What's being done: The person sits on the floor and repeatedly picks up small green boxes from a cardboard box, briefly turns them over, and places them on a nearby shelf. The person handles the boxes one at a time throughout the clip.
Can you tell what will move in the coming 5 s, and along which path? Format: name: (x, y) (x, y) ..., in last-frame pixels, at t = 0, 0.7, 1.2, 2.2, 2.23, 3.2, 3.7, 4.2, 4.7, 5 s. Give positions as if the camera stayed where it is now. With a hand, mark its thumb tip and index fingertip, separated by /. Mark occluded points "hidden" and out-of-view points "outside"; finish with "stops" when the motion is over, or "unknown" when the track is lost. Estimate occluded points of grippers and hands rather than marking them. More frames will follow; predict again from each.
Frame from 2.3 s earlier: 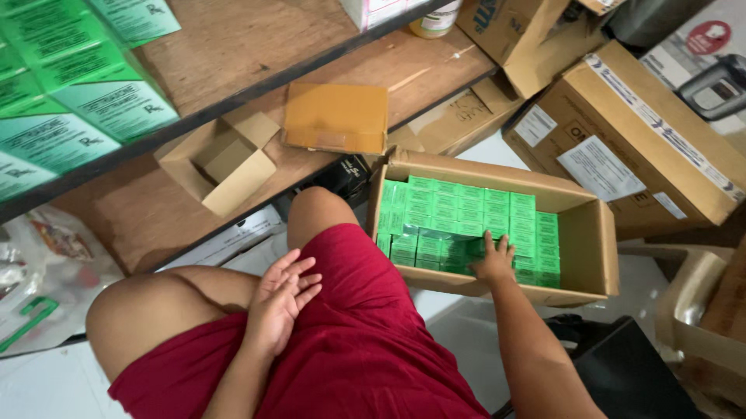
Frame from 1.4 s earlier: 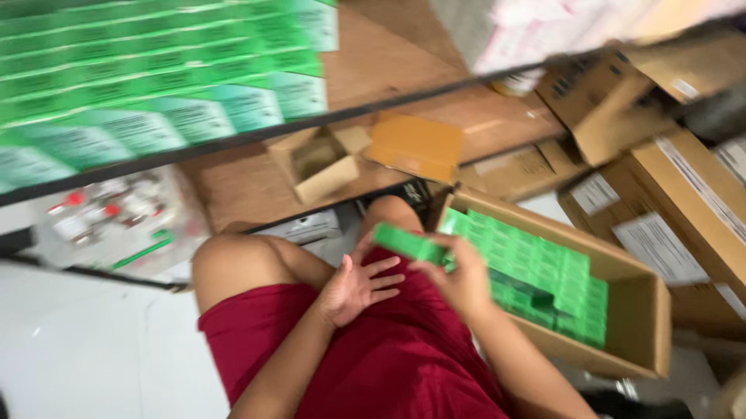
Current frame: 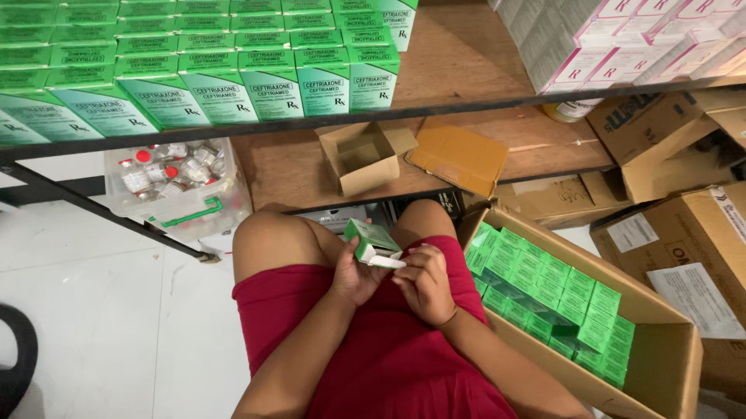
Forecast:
small green medicine box: (373, 242) (378, 244) (440, 173) (422, 40) stops
small green medicine box: hidden hidden hidden hidden hidden (531, 296) (539, 290) (411, 233) (384, 253) (382, 256)
left hand: (355, 236)/(369, 221) (371, 242)/(372, 222) (373, 240)/(390, 229) (360, 242)/(395, 245) (363, 243)/(398, 245) (376, 251)/(400, 254) (371, 252)/(395, 254) (362, 248)/(393, 237) (369, 241)/(392, 243) (351, 237)/(387, 239)
right hand: (393, 278)/(400, 271) (401, 264)/(401, 256) (455, 192)/(471, 170) (549, 183)/(561, 171) (557, 200)/(568, 196) (528, 303)/(530, 292) (554, 300)/(557, 282) (431, 255)/(445, 236) (402, 277)/(414, 257) (403, 277)/(415, 275)

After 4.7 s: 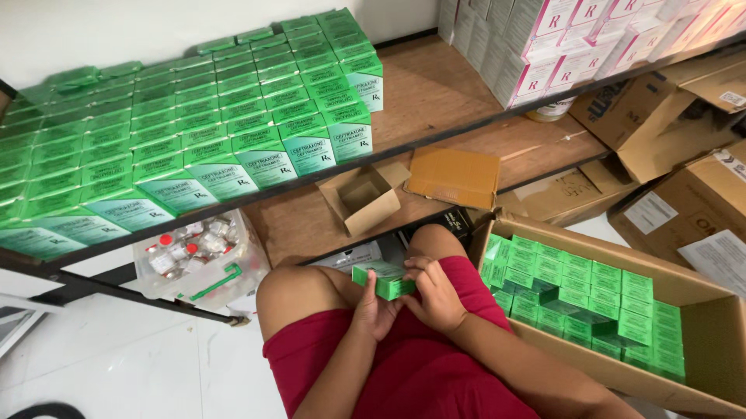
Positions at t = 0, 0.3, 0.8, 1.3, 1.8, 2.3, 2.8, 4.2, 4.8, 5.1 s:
small green medicine box: (384, 279) (381, 283) (380, 277) (378, 283) (377, 286) (398, 301) (401, 298) (393, 279) stops
left hand: (368, 272)/(391, 268) (351, 271)/(385, 265) (351, 270)/(385, 264) (345, 271)/(383, 263) (394, 294)/(353, 266) (423, 320)/(378, 287) (424, 316)/(385, 274) (400, 302)/(372, 260) (409, 301)/(380, 265) (409, 299)/(378, 264)
right hand: (403, 299)/(409, 277) (403, 299)/(412, 294) (400, 299)/(399, 282) (400, 304)/(398, 295) (406, 291)/(400, 286) (427, 283)/(398, 289) (424, 274)/(401, 276) (429, 269)/(413, 269) (417, 278)/(421, 246) (432, 263)/(427, 241)

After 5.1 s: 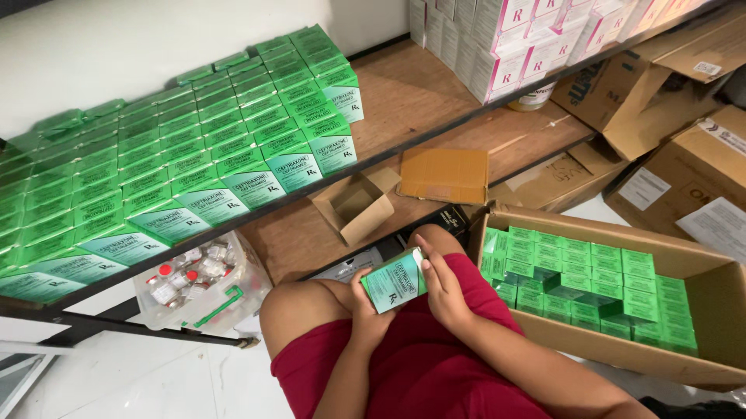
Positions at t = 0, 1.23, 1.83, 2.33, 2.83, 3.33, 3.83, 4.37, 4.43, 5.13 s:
small green medicine box: (394, 282) (384, 96) (354, 109) stops
small green medicine box: hidden hidden hidden (546, 280) (528, 273) (521, 230) (378, 284) (370, 283) (368, 281) (365, 289)
left hand: (406, 301)/(372, 269) (390, 286)/(338, 268) (383, 300)/(335, 280) (403, 303)/(400, 288) (392, 303)/(390, 291) (383, 292)/(376, 276) (364, 283)/(375, 278) (366, 285)/(362, 268) (360, 284)/(361, 268) (360, 312)/(339, 273)
right hand: (424, 263)/(418, 242) (394, 107)/(398, 82) (468, 142)/(466, 125) (539, 287)/(541, 264) (530, 282)/(522, 270) (516, 240)/(531, 221) (397, 297)/(399, 275) (397, 305)/(403, 296) (395, 311)/(398, 300) (398, 290)/(388, 293)

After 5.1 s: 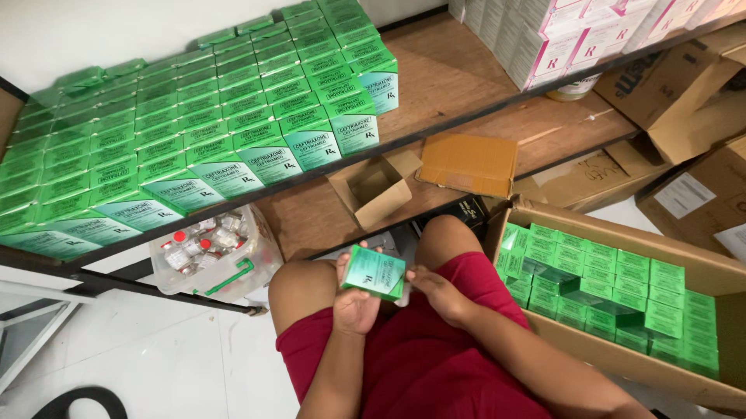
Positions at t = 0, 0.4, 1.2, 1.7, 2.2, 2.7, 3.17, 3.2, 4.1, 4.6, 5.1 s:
small green medicine box: (374, 274) (368, 266) (363, 263) (366, 265) (365, 265) (372, 265) (379, 262) (380, 262) (385, 259) (394, 263) (393, 262)
left hand: (368, 296)/(349, 255) (362, 292)/(338, 259) (358, 291)/(332, 257) (361, 291)/(338, 256) (353, 277)/(338, 256) (359, 272)/(347, 252) (370, 272)/(354, 246) (371, 272)/(355, 246) (365, 261)/(371, 250) (383, 266)/(373, 248) (383, 267)/(370, 245)
right hand: (408, 277)/(397, 279) (417, 269)/(410, 272) (426, 263)/(420, 264) (419, 272)/(417, 271) (417, 270)/(414, 270) (416, 274)/(415, 274) (414, 273)/(416, 275) (413, 273)/(413, 277) (430, 261)/(437, 246) (424, 263)/(420, 242) (424, 263)/(420, 239)

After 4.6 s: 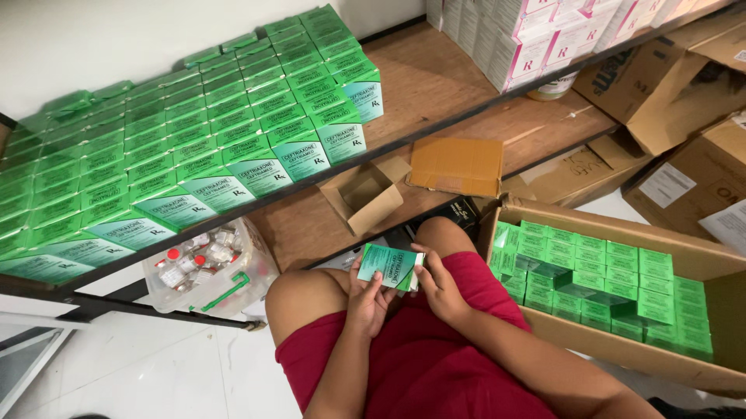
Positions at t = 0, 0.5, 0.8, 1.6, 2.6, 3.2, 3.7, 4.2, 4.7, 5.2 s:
left hand: (377, 271)/(366, 254) (377, 272)/(364, 251) (377, 271)/(365, 249) (376, 272)/(360, 253) (377, 272)/(367, 255) (372, 273)/(366, 256) (368, 269)/(376, 257) (384, 274)/(362, 253) (402, 290)/(377, 249) (392, 282)/(380, 252)
right hand: (418, 267)/(413, 246) (417, 267)/(413, 243) (420, 264)/(414, 243) (417, 251)/(408, 231) (408, 253)/(397, 239) (384, 277)/(390, 247) (386, 273)/(396, 244) (392, 278)/(394, 250) (402, 279)/(396, 257) (401, 276)/(396, 255)

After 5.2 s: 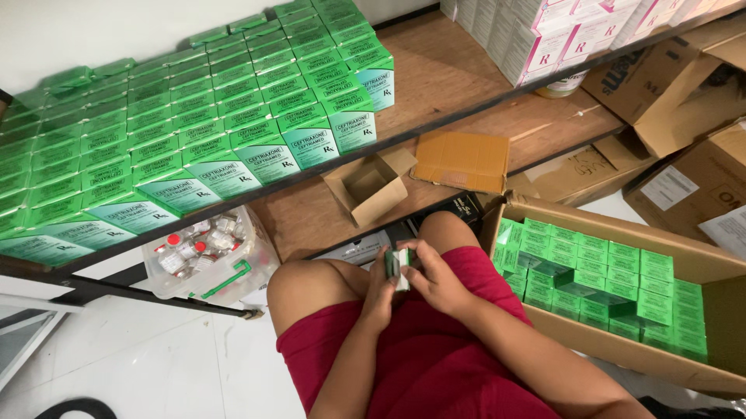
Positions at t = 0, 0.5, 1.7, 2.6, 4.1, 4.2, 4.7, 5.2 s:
small green medicine box: (396, 267) (402, 264) (394, 270) (389, 88) (391, 96) stops
small green medicine box: hidden hidden hidden hidden (556, 262) (529, 256) (402, 263) (401, 258)
left hand: (395, 276)/(384, 246) (399, 275)/(383, 245) (398, 273)/(383, 252) (384, 269)/(376, 255) (550, 286)/(548, 231) (523, 276)/(525, 229) (408, 272)/(396, 238) (401, 273)/(396, 242)
right hand: (405, 270)/(401, 249) (409, 264)/(409, 246) (404, 272)/(396, 253) (400, 97)/(383, 51) (555, 272)/(575, 254) (536, 271)/(551, 245) (421, 269)/(418, 246) (425, 265)/(422, 245)

